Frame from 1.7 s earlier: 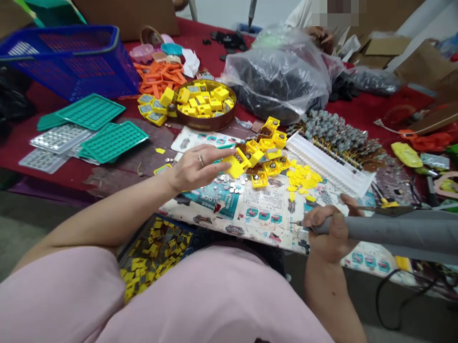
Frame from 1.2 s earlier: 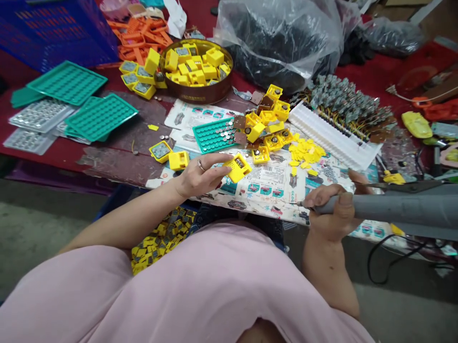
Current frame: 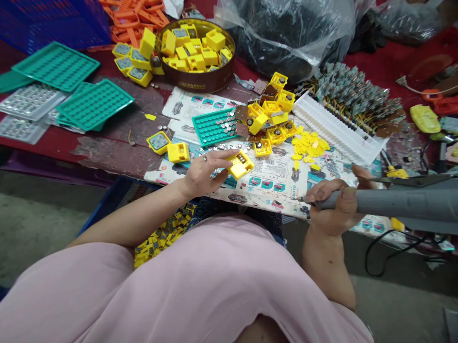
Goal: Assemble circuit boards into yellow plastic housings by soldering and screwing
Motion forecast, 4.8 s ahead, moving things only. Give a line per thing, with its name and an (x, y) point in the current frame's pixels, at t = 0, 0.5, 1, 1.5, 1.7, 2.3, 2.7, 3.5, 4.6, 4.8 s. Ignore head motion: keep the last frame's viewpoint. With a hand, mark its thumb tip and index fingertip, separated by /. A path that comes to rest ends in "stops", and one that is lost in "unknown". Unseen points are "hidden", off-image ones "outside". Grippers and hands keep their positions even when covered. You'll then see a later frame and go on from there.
yellow plastic housing: (240, 166) (236, 161) (244, 171) (240, 172) (241, 175) (268, 180) (271, 177) (264, 166) (166, 115) (130, 111)
grey electric screwdriver: (397, 203) (397, 203) (398, 203) (394, 202) (395, 201) (409, 195) (403, 196) (421, 193) (360, 198) (357, 194)
small grey circuit board: hidden (236, 162) (244, 172) (240, 172) (240, 175) hidden hidden (264, 166) (166, 115) (130, 113)
left hand: (229, 172)/(235, 167) (232, 165)/(225, 154) (251, 170)/(246, 166) (250, 168)/(246, 168) (248, 175)/(245, 169) (265, 187)/(276, 180) (268, 182)/(278, 184) (281, 169)/(267, 155) (169, 109)/(167, 97) (146, 105)/(129, 94)
right hand: (346, 188)/(358, 172) (345, 188)/(356, 171) (346, 189)/(356, 172) (342, 188)/(352, 172) (339, 187)/(347, 172) (307, 199)/(306, 163) (302, 199)/(288, 185) (333, 187)/(342, 165) (326, 186)/(339, 163) (325, 183)/(340, 161)

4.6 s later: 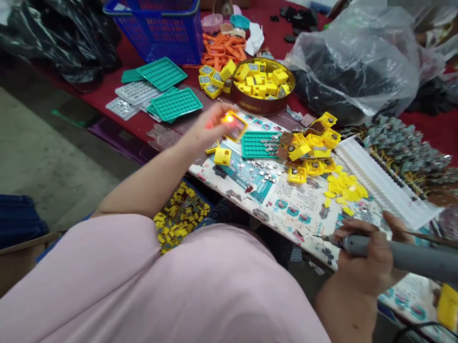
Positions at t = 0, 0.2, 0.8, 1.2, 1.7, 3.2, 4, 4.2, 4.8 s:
yellow plastic housing: (234, 127) (201, 116) (203, 127) (200, 131) (218, 118) (297, 217) (298, 215) (299, 217) (306, 217)
grey electric screwdriver: (408, 259) (405, 254) (396, 238) (392, 233) outside hidden outside outside outside
small grey circuit board: (234, 127) (201, 117) (204, 128) (200, 131) (217, 117) (297, 217) stops
left hand: (242, 124)/(237, 113) (216, 114)/(204, 103) (204, 124)/(203, 120) (200, 125)/(200, 121) (230, 131)/(223, 102) (291, 221)/(297, 212) (291, 197)/(293, 195) (298, 215)/(298, 210) (304, 218)/(298, 215)
right hand: (367, 233)/(386, 215) (367, 230)/(388, 213) (361, 219)/(385, 202) (362, 217)/(384, 201) (387, 231)/(401, 214) unknown

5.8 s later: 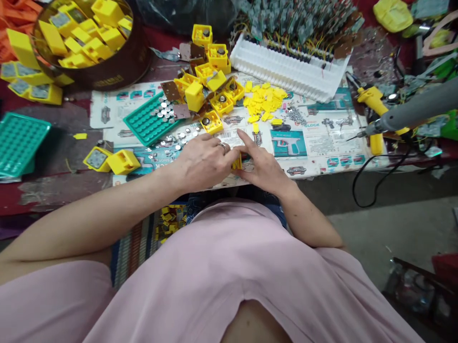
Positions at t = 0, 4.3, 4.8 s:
right hand: (233, 168)/(235, 127) outside unknown

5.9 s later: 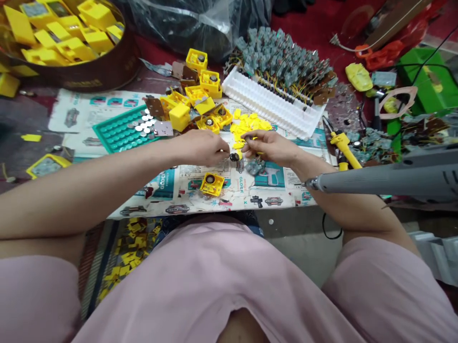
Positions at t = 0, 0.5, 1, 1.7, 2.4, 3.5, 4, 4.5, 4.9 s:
yellow soldering gun: (343, 145) (337, 140) hidden hidden (269, 228) (227, 180) (222, 175) (227, 178) (229, 174)
left hand: (225, 153)/(224, 159) (225, 156)/(220, 160) (231, 155)/(225, 146) (307, 272)/(330, 253) (279, 186)/(285, 184) (204, 186)/(203, 188) (202, 187)/(204, 184) (203, 179)/(207, 182) (201, 181)/(204, 183)
right hand: (242, 142)/(243, 139) (332, 133)/(326, 128) (358, 160)/(353, 155) unknown

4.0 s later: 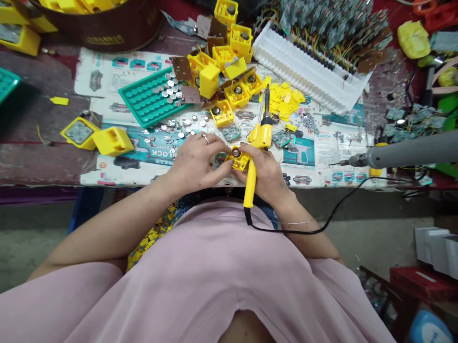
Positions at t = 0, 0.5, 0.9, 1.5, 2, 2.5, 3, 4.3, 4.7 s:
yellow plastic housing: (239, 159) (240, 160) (238, 156) (242, 158) (241, 156) (240, 156) (239, 157) hidden (241, 148)
yellow soldering gun: (260, 140) (269, 141) (267, 139) (270, 141) (269, 142) (268, 141) (276, 139) (322, 160) (335, 211)
small round black buzzer: (236, 152) (236, 151) (236, 151) hidden hidden (238, 150) (238, 140) (264, 163) (264, 165)
left hand: (231, 158)/(231, 156) (231, 150)/(232, 155) (229, 152)/(230, 156) (235, 152)/(232, 151) (238, 154)/(233, 149) (232, 148)/(233, 143) (238, 140)/(232, 138) (261, 170)/(255, 174) (256, 171)/(254, 177)
right hand: (235, 169)/(236, 150) (236, 168)/(241, 143) (232, 168)/(240, 143) (234, 168)/(241, 142) (236, 167)/(241, 141) (235, 166)/(241, 139) (236, 171)/(248, 141) (281, 183)/(285, 165) (328, 223)/(351, 197)

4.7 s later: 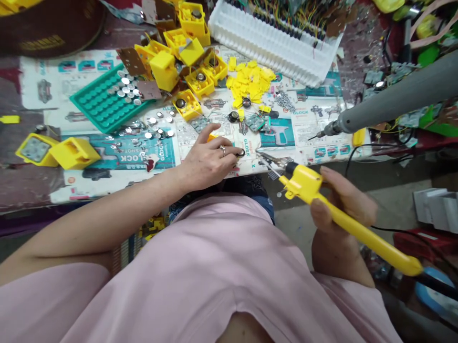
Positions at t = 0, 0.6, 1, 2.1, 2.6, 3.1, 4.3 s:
yellow plastic housing: (213, 139) (213, 139) (213, 139) (212, 149) stops
yellow soldering gun: (306, 187) (276, 190) (274, 189) (314, 154) (318, 135) (292, 100) (277, 80)
left hand: (233, 161)/(234, 167) (235, 161)/(233, 167) (233, 161)/(233, 167) (216, 141)/(218, 134) (239, 116)/(241, 109) (241, 109)/(248, 100) (233, 105)/(245, 103)
right hand: (306, 201)/(322, 169) (275, 201)/(283, 200) (276, 203)/(280, 202) (297, 191)/(337, 149) (290, 167)/(333, 129) (256, 133)/(262, 115) (244, 120)/(247, 100)

